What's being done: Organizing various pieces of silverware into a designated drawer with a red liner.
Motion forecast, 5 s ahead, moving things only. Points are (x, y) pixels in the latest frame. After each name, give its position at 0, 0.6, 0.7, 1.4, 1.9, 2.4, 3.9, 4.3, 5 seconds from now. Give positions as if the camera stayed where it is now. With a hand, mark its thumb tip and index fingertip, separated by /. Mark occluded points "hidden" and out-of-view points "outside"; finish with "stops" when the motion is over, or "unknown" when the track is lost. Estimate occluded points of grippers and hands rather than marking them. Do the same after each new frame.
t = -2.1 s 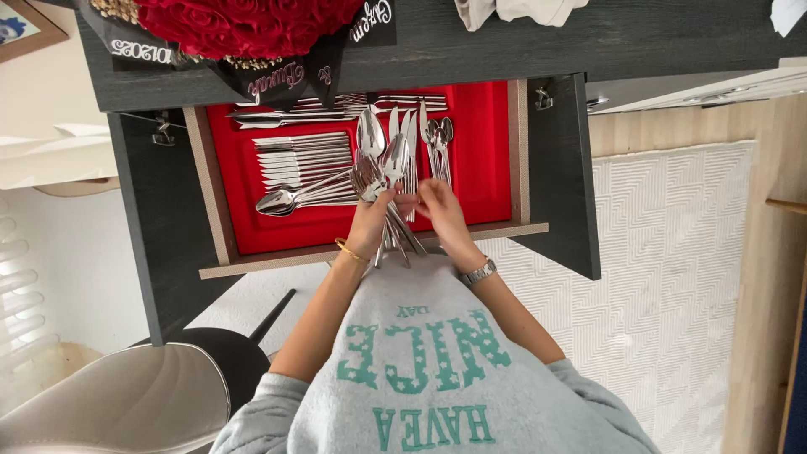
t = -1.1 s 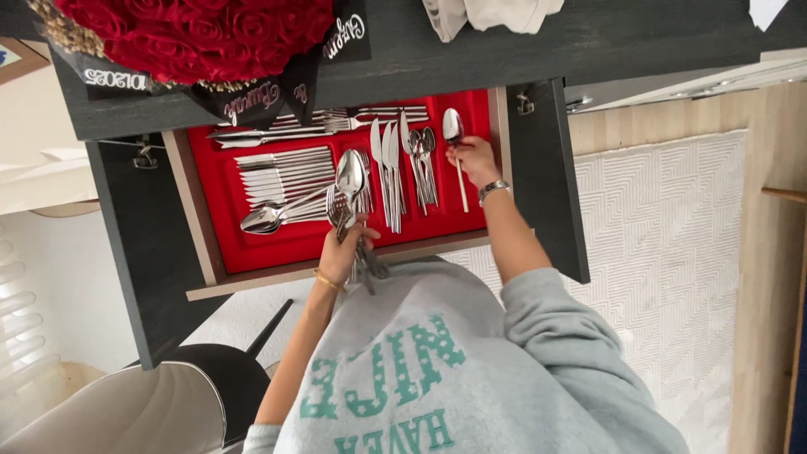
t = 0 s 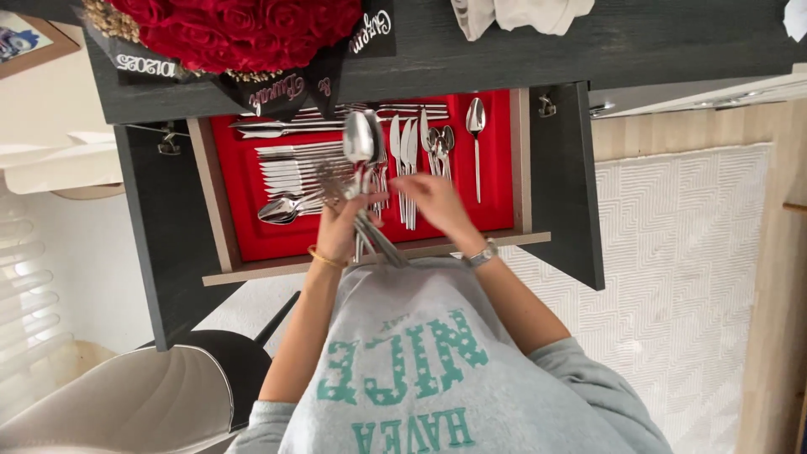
bunch of silver cutlery, mostly forks: (354, 208) (382, 200) (384, 200) (372, 200) (335, 205) (335, 211) (351, 216) (343, 219) (345, 215)
silver tablespoon: hidden hidden hidden (446, 171) (473, 145) (473, 144) hidden hidden hidden
left hand: (361, 196)/(371, 188) (391, 208)/(383, 214) (391, 209)/(388, 212) (383, 198)/(365, 210) (345, 196)/(355, 201) (346, 197)/(355, 198) (360, 196)/(369, 202) (350, 193)/(356, 204) (354, 193)/(359, 200)
right hand: (401, 183)/(399, 179) (397, 193)/(392, 200) (398, 194)/(393, 197) (443, 173)/(433, 177) (472, 145)/(471, 149) (471, 146)/(480, 151) (468, 155)/(468, 163) (471, 149)/(477, 148) (465, 148)/(477, 148)

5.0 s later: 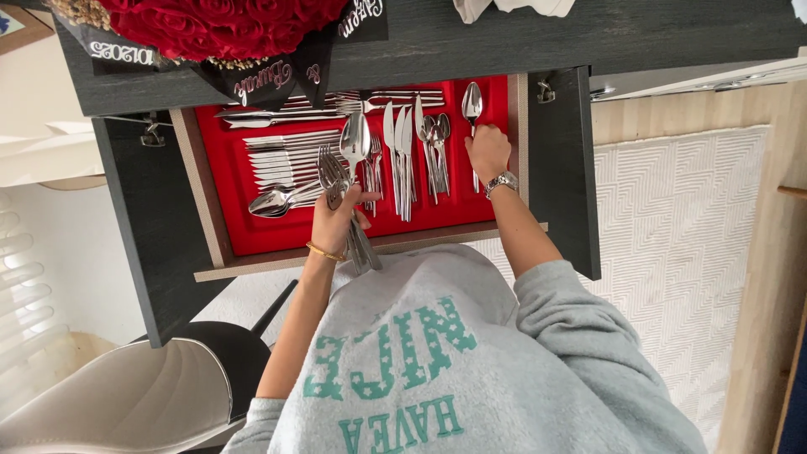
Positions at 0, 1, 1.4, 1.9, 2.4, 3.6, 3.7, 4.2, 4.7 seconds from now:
bunch of silver cutlery, mostly forks: (345, 208) (375, 208) (368, 215) (364, 218) (359, 215) (231, 256) (237, 251) (318, 179) (322, 175)
bunch of silver tablespoons: (289, 198) (289, 198) (289, 198) (289, 198) (289, 198) (262, 210) (263, 209) (338, 176) (339, 180)
silver tablespoon: (353, 172) (446, 132) (481, 137) (475, 132) (476, 130) stops
left hand: (355, 185)/(360, 193) (391, 201)/(393, 204) (377, 205)/(379, 216) (373, 211)/(378, 218) (366, 213)/(374, 208) (240, 247)/(241, 248) (248, 239)/(247, 236) (329, 173)/(331, 171) (354, 175)/(355, 170)
right hand: (467, 137)/(478, 137) (452, 128)/(446, 132) (479, 142)/(477, 140) (477, 135)/(481, 131) (467, 135)/(483, 126) (303, 210)/(310, 202) (304, 211)/(310, 204) (363, 181)/(369, 179) (359, 186)/(363, 188)

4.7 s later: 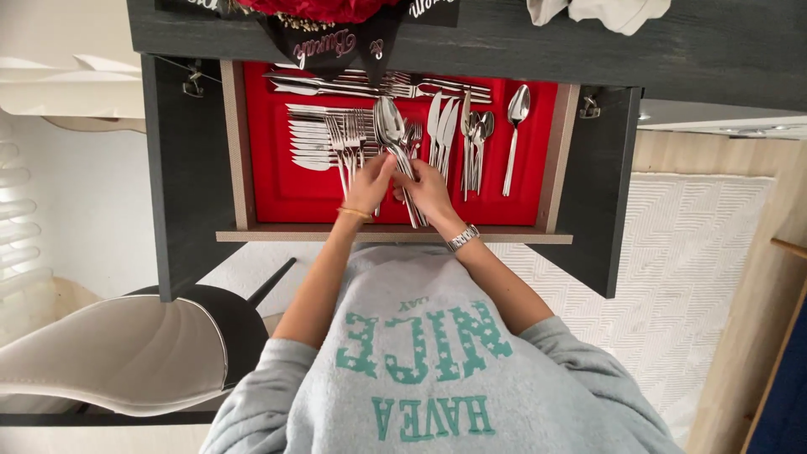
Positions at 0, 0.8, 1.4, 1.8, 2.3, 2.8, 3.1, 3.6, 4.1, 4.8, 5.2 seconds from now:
bunch of silver tablespoons: (400, 158) (414, 174) (409, 177) (415, 175) (406, 177) (404, 178) (405, 179) (407, 178) (419, 174) (432, 174) (418, 175)
silver tablespoon: hidden (488, 149) (528, 133) (525, 131) (533, 130) (533, 131) (537, 130) (533, 128) (531, 130) (531, 130) hidden
left hand: (392, 159)/(391, 155) (422, 167)/(424, 169) (416, 169)/(417, 172) (422, 168)/(423, 172) (412, 170)/(413, 174) (411, 172)/(412, 173) (411, 172)/(412, 174) (414, 172)/(414, 173) (426, 173)/(427, 169) (439, 169)/(441, 170) (426, 168)/(426, 171)
right hand: (396, 172)/(398, 175) (477, 164)/(476, 165) (516, 146)/(522, 146) (509, 144)/(520, 139) (519, 145)/(522, 148) (514, 146)/(534, 127) (521, 149)/(536, 117) (518, 144)/(528, 114) (506, 148)/(532, 117) (449, 189)/(453, 182) (507, 157)/(506, 157)

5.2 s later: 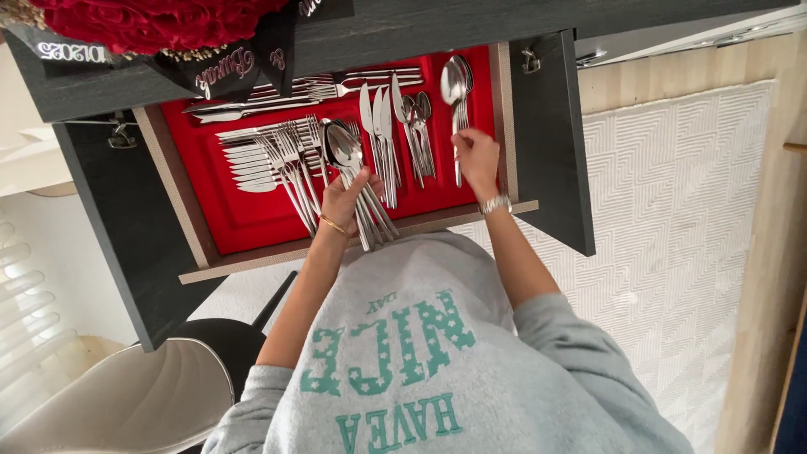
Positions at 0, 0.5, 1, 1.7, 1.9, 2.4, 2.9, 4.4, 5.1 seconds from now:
bunch of silver tablespoons: (356, 180) (357, 175) (364, 173) (374, 174) (368, 173) (363, 175) (361, 176) (376, 161) (361, 167)
silver tablespoon: hidden hidden hidden hidden (431, 138) (451, 111) (453, 109) (453, 113) hidden
left hand: (364, 171)/(367, 173) (365, 167)/(369, 170) (372, 170)/(375, 167) (381, 171)/(386, 167) (378, 168)/(383, 166) (375, 172)/(379, 173) (371, 172)/(377, 171) (381, 163)/(390, 163) (369, 165)/(375, 163)
right hand: (452, 138)/(451, 138) (454, 123)/(464, 121) (446, 121)/(468, 109) (390, 187)/(391, 184) (428, 155)/(428, 154) (447, 122)/(454, 126) (446, 114)/(473, 87) (391, 181)/(391, 177) (444, 136)/(447, 139)

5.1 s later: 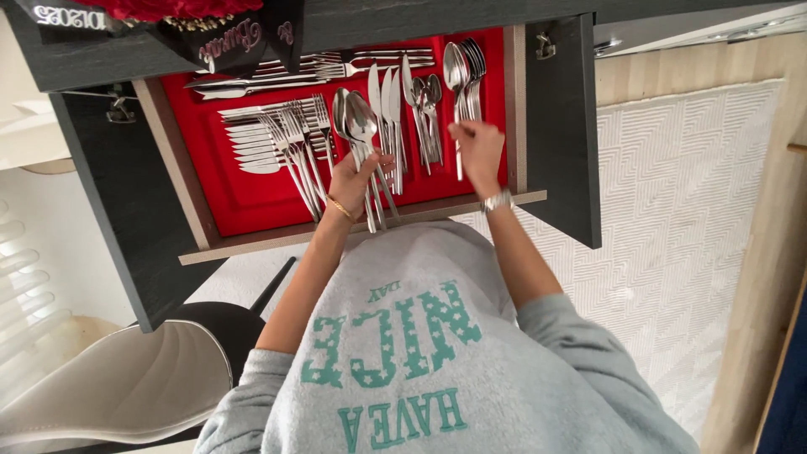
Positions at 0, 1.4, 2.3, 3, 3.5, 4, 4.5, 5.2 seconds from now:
silver tablespoon: hidden hidden (388, 153) (464, 103) (460, 101) (460, 103) hidden hidden
left hand: (374, 155)/(380, 153) (384, 156)/(394, 153) (388, 151)/(403, 146) (378, 154)/(393, 149) (380, 152)/(394, 147) (380, 149)/(398, 144) (364, 147)/(376, 138) (369, 147)/(382, 133)
right hand: (451, 127)/(454, 130) (468, 113)/(471, 107) (387, 181)/(390, 179) (460, 119)/(467, 114) (458, 120)/(466, 114) (384, 179)/(382, 177) (453, 125)/(455, 119) (437, 126)/(433, 122)

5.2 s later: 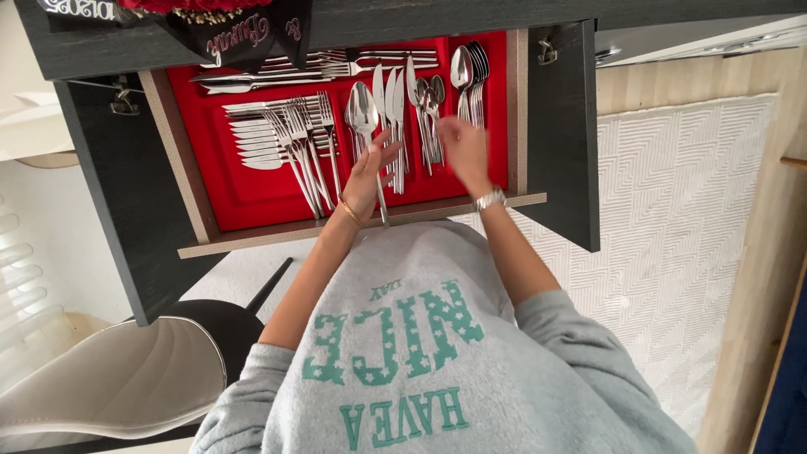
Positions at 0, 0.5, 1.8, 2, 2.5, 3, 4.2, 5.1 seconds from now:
silver tablespoon: (372, 150) (417, 124) (459, 107) (455, 120) (455, 124) (465, 123) (463, 116) (458, 110)
left hand: (375, 145)/(388, 132) (399, 155)/(399, 142) (457, 95)/(451, 85) (465, 96)/(452, 82) (451, 97)/(448, 88) (467, 130)/(459, 103) (440, 106)/(474, 75) (377, 173)/(376, 169)
right hand: (442, 127)/(438, 122) (416, 155)/(413, 146) (474, 82)/(497, 48) (472, 89)/(479, 65) (476, 85)/(479, 79) (479, 88)/(482, 61) (482, 113)/(488, 72) (409, 142)/(436, 114)

